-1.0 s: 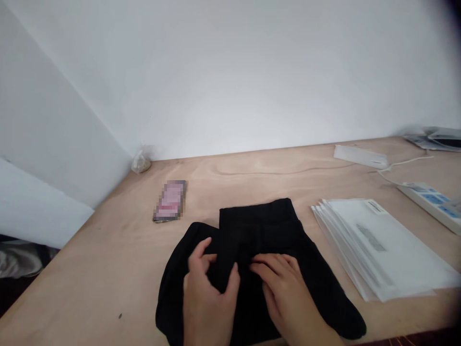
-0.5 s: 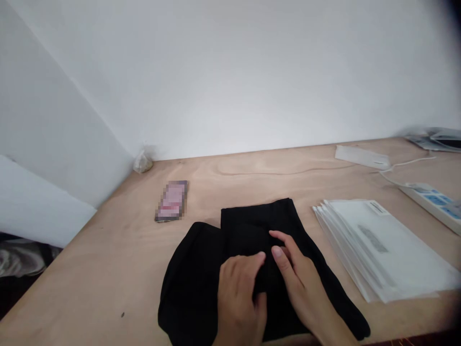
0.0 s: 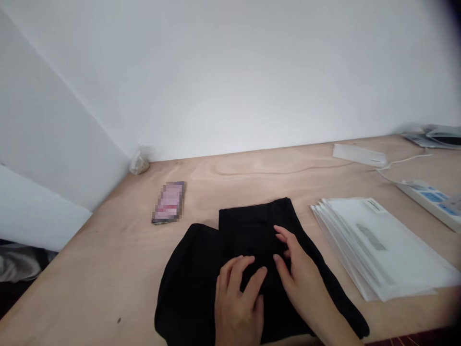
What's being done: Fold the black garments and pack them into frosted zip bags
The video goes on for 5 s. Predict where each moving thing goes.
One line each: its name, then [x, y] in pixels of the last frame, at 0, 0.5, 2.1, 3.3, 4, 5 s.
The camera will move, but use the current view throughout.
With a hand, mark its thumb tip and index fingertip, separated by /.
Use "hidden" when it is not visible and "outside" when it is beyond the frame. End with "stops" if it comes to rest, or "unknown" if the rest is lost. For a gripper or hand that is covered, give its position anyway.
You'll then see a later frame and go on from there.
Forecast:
black garment: [259, 255] [258, 252] [254, 274] stops
frosted zip bag: [385, 244] [385, 244] [390, 243] [258, 232] [260, 236] [224, 218]
left hand: [244, 290]/[266, 272] [255, 287]/[272, 272] [254, 267]/[257, 241] [245, 264]/[251, 257] [222, 271]/[232, 276] [217, 257]/[220, 235]
right hand: [283, 255]/[276, 229] [270, 256]/[260, 231] [343, 247]/[346, 234] [281, 273]/[257, 255] [279, 252]/[265, 257] [276, 243]/[286, 245]

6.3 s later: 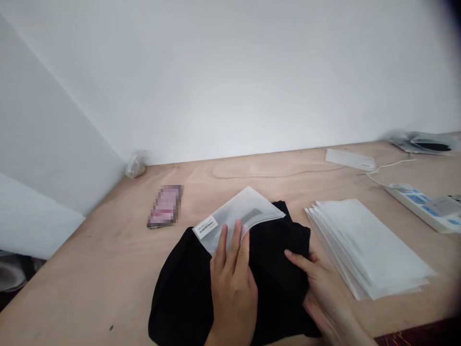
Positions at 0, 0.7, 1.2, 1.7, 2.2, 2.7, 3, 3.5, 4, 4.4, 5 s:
black garment: [279, 252] [265, 250] [261, 252] [253, 252] [250, 257] [251, 256] [250, 256] [250, 263] [247, 264] [247, 260] [244, 262]
frosted zip bag: [238, 218] [254, 232] [259, 246] [253, 248] [252, 252] [251, 254] [251, 254] [250, 263] [248, 264] [247, 261] [245, 262]
left hand: [240, 261]/[252, 231] [261, 279]/[281, 250] [252, 297]/[276, 280] [240, 274]/[252, 267] [234, 278]/[240, 289] [203, 302]/[213, 301] [201, 299]/[213, 297] [190, 303]/[198, 297] [278, 289]/[254, 240] [264, 282]/[248, 240] [245, 279]/[230, 238]
right hand: [286, 246]/[285, 231] [279, 240]/[270, 236] [284, 237]/[269, 235] [272, 259]/[263, 258] [248, 269]/[239, 241] [225, 308]/[220, 301] [227, 297]/[226, 303] [311, 291]/[299, 286] [255, 269]/[253, 238] [251, 272]/[253, 238] [249, 271]/[252, 237]

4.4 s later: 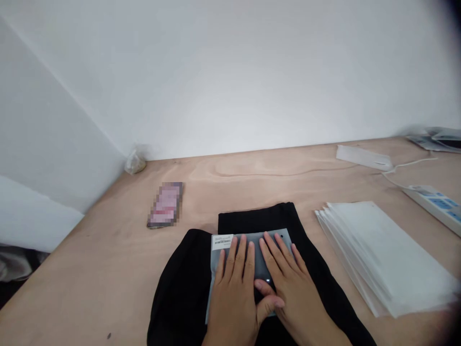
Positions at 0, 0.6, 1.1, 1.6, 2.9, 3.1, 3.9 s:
black garment: [254, 269] [250, 270] [256, 273] [312, 183] [299, 180] stops
frosted zip bag: [254, 269] [251, 270] [256, 272] [306, 177] [298, 181] stops
black garment: [275, 313] [275, 313] [275, 313] [275, 313] [275, 313] [275, 313] [269, 300]
left hand: [273, 294]/[255, 247] [251, 288]/[235, 244] [233, 283]/[228, 247] [261, 298]/[262, 263] [220, 285]/[221, 252] [213, 260]/[214, 243] [227, 219]/[226, 214]
right hand: [258, 281]/[260, 244] [255, 280]/[259, 243] [278, 307]/[263, 303] [340, 171]/[341, 168] [299, 285]/[300, 250] [308, 247]/[308, 226] [296, 210]/[299, 211]

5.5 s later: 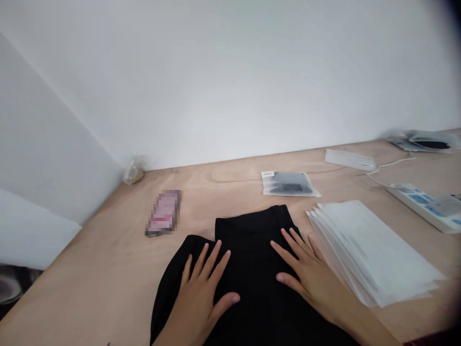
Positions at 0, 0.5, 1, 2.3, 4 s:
black garment: [258, 284] [259, 291] [252, 297] [247, 291] [249, 281]
right hand: [283, 276]/[274, 245] [341, 327]/[327, 317] [315, 261]/[306, 255] [317, 259]/[315, 246] [220, 334]/[215, 281]

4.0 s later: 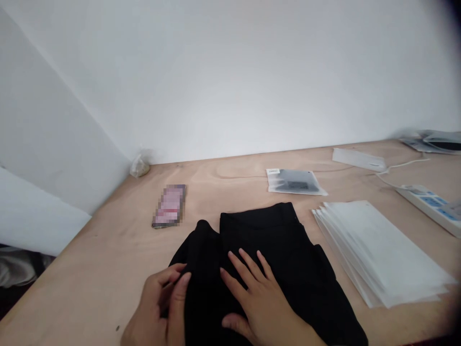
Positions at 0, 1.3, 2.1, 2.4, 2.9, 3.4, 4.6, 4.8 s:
black garment: [256, 274] [268, 269] [274, 269] [276, 267] [266, 268] [255, 266] [278, 259] [277, 257]
right hand: [225, 323]/[220, 273] [273, 270]/[260, 261] [319, 261]/[319, 242] [310, 252]/[309, 234] [273, 279]/[258, 273] [266, 283]/[251, 271] [295, 257]/[284, 228] [279, 258]/[271, 232]

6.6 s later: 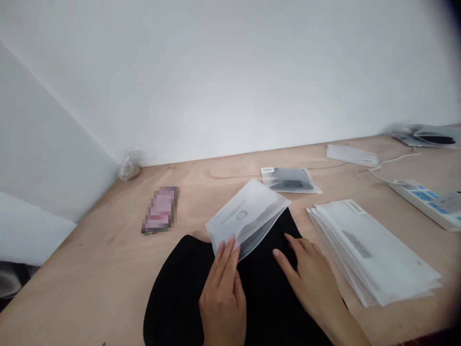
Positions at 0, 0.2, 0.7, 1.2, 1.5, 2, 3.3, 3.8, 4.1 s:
black garment: [290, 179] [290, 179] [307, 279] [290, 260] [279, 253] [269, 251] [263, 260] [263, 261] [257, 262]
black garment: [267, 269] [267, 269] [299, 282] [291, 263] [280, 255] [270, 253] [263, 260] [264, 261] [257, 262]
frosted zip bag: [246, 218] [246, 218] [237, 218] [250, 226] [260, 235] [268, 249] [262, 258] [263, 260] [257, 260]
left hand: [231, 270]/[241, 246] [231, 270]/[240, 245] [224, 262]/[232, 238] [243, 273]/[256, 244] [257, 281]/[277, 254] [261, 302]/[278, 278] [225, 302]/[237, 300] [213, 294]/[222, 299] [211, 295]/[217, 297]
right hand: [280, 252]/[285, 237] [275, 249]/[280, 238] [308, 276]/[287, 257] [300, 254]/[281, 242] [281, 251]/[267, 245] [286, 245]/[272, 240] [242, 290]/[245, 238] [232, 306]/[223, 310] [281, 294]/[270, 298]

